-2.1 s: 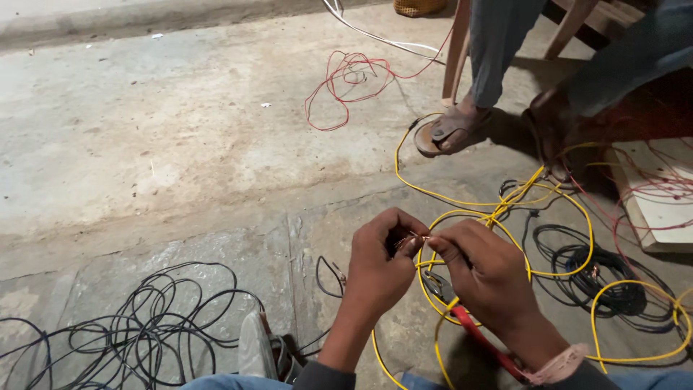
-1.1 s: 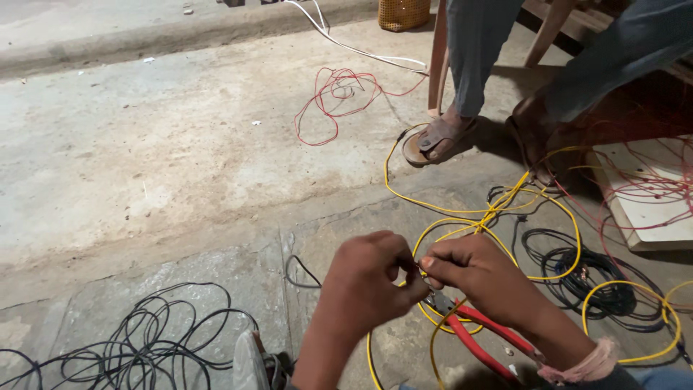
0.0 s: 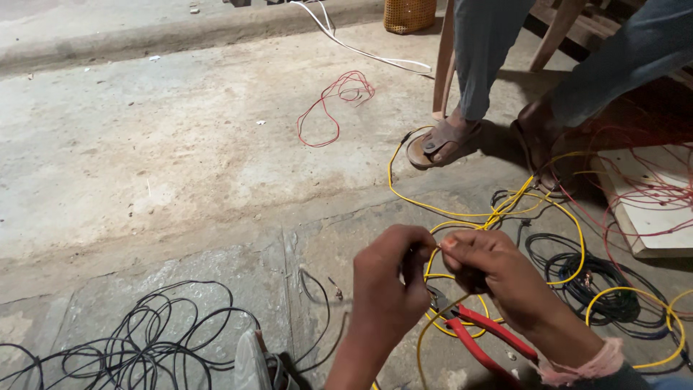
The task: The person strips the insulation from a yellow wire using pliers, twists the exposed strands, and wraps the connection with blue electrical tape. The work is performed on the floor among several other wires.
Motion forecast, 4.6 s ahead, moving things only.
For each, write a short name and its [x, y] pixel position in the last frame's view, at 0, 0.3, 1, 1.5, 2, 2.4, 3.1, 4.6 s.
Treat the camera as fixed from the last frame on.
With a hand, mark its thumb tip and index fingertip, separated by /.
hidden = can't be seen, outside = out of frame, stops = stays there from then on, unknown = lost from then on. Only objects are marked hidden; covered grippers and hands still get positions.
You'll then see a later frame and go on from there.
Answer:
yellow wire: [437, 249] [440, 248] [440, 249] [433, 251] [420, 264] [426, 264] [418, 268] [421, 252]
black wire: [323, 298] [317, 298] [298, 295] [293, 295] [287, 278] [288, 271] [285, 264] [296, 298]
left hand: [423, 245]/[427, 244] [424, 246]/[433, 244] [435, 256]/[425, 255] [427, 261]/[423, 251] [399, 267]/[415, 257] [406, 271]/[411, 260] [397, 274]/[406, 265] [408, 270]/[405, 262]
right hand: [450, 239]/[459, 268] [452, 241]/[463, 271] [447, 245]/[451, 274] [442, 260]/[436, 258] [445, 283]/[427, 263] [439, 261]/[432, 285] [427, 285]/[428, 271] [389, 259]/[390, 250]

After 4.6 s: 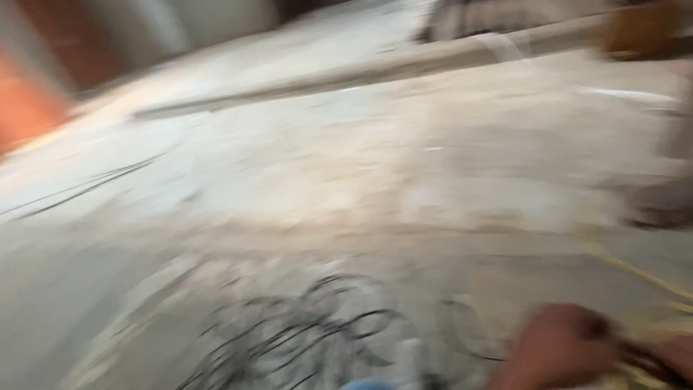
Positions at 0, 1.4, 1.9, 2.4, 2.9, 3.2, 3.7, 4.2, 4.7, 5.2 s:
yellow wire: [639, 336] [661, 368] [642, 366] [640, 362] [681, 378] [635, 362] [653, 371] [646, 360] [636, 355] [629, 367]
black wire: [453, 330] [483, 333] [499, 329] [498, 357] [514, 339] [497, 341] [500, 344] [507, 345] [495, 341] [473, 334]
left hand: [607, 351]/[601, 340] [650, 367]/[632, 376] [635, 362]/[624, 363] [630, 351]/[629, 375] [647, 379]/[669, 378] [627, 347]/[617, 351] [633, 354]/[623, 362] [654, 363]/[656, 357] [628, 346]/[620, 349] [628, 365]/[611, 358]
right hand: [595, 329]/[595, 319] [676, 371]/outside [650, 383]/[636, 368] [666, 381]/[663, 374] outside [641, 377]/outside [684, 348]/[639, 388] [667, 368]/[647, 386] [651, 381]/[639, 358] [640, 387]/[637, 377]

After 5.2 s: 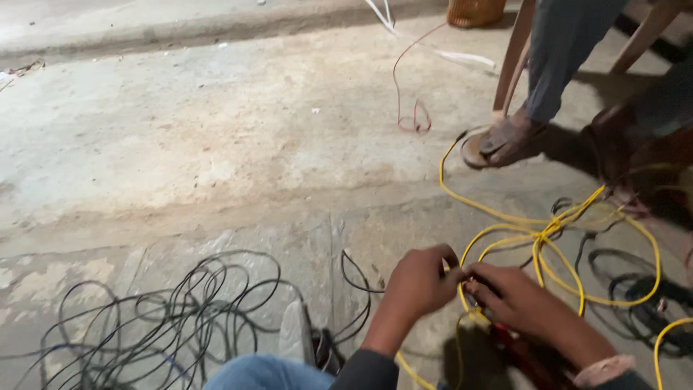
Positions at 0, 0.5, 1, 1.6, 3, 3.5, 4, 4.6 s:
yellow wire: [463, 275] [471, 274] [471, 287] [472, 277] [454, 269] [470, 261] [465, 267] [489, 263]
black wire: [351, 278] [359, 273] [346, 280] [354, 268] [347, 258] [363, 244] [346, 262] [372, 250]
left hand: [462, 274]/[452, 272] [466, 278]/[462, 279] [463, 290]/[450, 296] [452, 275]/[463, 273] [442, 278]/[446, 269] [448, 271]/[460, 267] [446, 266]/[460, 262] [471, 266]/[485, 263]
right hand: [470, 289]/[469, 282] [500, 298]/[476, 273] [478, 306]/[462, 287] [490, 296]/[477, 276] [469, 291]/[456, 276] [470, 273]/[477, 291] [479, 284]/[479, 276] [494, 264]/[492, 291]

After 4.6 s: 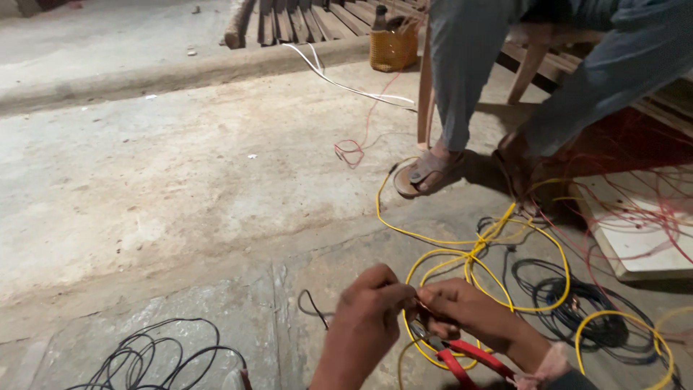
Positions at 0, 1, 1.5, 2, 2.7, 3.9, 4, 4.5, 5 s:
yellow wire: [418, 295] [405, 300] [393, 306] [405, 299] [403, 294] [404, 294] [396, 295] [399, 297] [400, 302]
black wire: [304, 302] [291, 304] [284, 316] [292, 305] [299, 322] [284, 312] [284, 313] [286, 323] [290, 320]
left hand: [400, 302]/[411, 297] [392, 305]/[393, 303] [381, 304]/[384, 303] [391, 313]/[390, 313] [394, 297]/[399, 309] [379, 288]/[382, 283] [383, 282]/[380, 279] [393, 294]/[386, 301] [394, 299]/[384, 304]
right hand: [425, 294]/[427, 320] [403, 307]/[410, 339] [404, 319]/[404, 313] [409, 310]/[403, 330] [413, 314]/[410, 303] [413, 281]/[398, 300] [405, 290]/[397, 295] [414, 308]/[404, 287] [404, 304]/[400, 315]

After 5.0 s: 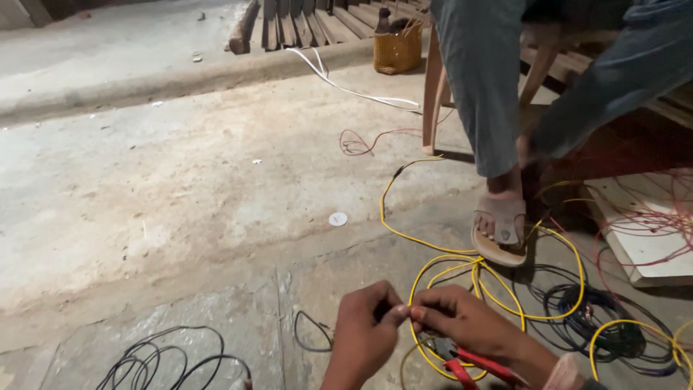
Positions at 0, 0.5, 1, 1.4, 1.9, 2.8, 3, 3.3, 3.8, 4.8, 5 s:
black wire: [298, 329] [294, 333] [304, 332] [300, 338] [304, 329] [297, 322] [308, 305] [307, 307] [289, 319] [291, 331] [293, 330]
left hand: [405, 307]/[395, 313] [393, 298]/[385, 306] [406, 302]/[400, 309] [406, 295]/[396, 306] [405, 295]/[399, 297] [388, 319]/[400, 305] [398, 313]/[406, 313] [394, 312]/[400, 311] [394, 312]/[396, 305] [389, 305]/[390, 300] [385, 313]/[392, 299]
right hand: [415, 312]/[410, 323] [413, 306]/[402, 308] [419, 306]/[417, 317] [417, 303]/[419, 296] [423, 292]/[419, 297] [413, 309]/[420, 321] [427, 310]/[426, 359] [420, 317]/[425, 345] [419, 318]/[425, 313] [415, 311]/[412, 298] [417, 308]/[414, 295]

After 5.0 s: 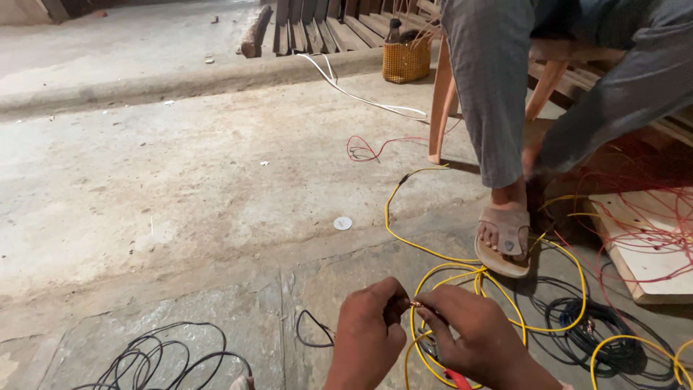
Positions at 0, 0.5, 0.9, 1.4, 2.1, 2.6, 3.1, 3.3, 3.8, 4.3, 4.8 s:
yellow wire: [414, 304] [419, 303] [415, 301] [416, 311] [416, 304] [419, 304] [412, 308] [416, 309] [422, 318] [418, 318] [421, 313]
black wire: [299, 328] [308, 332] [303, 326] [301, 329] [307, 320] [311, 318] [299, 317] [301, 316] [324, 313] [309, 311] [318, 321]
left hand: [390, 316]/[398, 303] [406, 320]/[409, 307] [407, 309]/[406, 301] [405, 317]/[405, 312] [403, 316]/[401, 312] [406, 309]/[408, 307] [401, 312]/[401, 304] [405, 311]/[403, 308] [389, 333]/[409, 325] [406, 331]/[411, 329] [404, 317]/[403, 319]
right hand: [422, 312]/[420, 300] [433, 308]/[427, 299] [422, 302]/[413, 308] [426, 316]/[430, 317] [426, 301]/[431, 322] [432, 296]/[428, 319] [422, 314]/[422, 303] [421, 312]/[421, 301] [430, 320]/[430, 316] [429, 332]/[429, 327] [420, 323]/[415, 304]

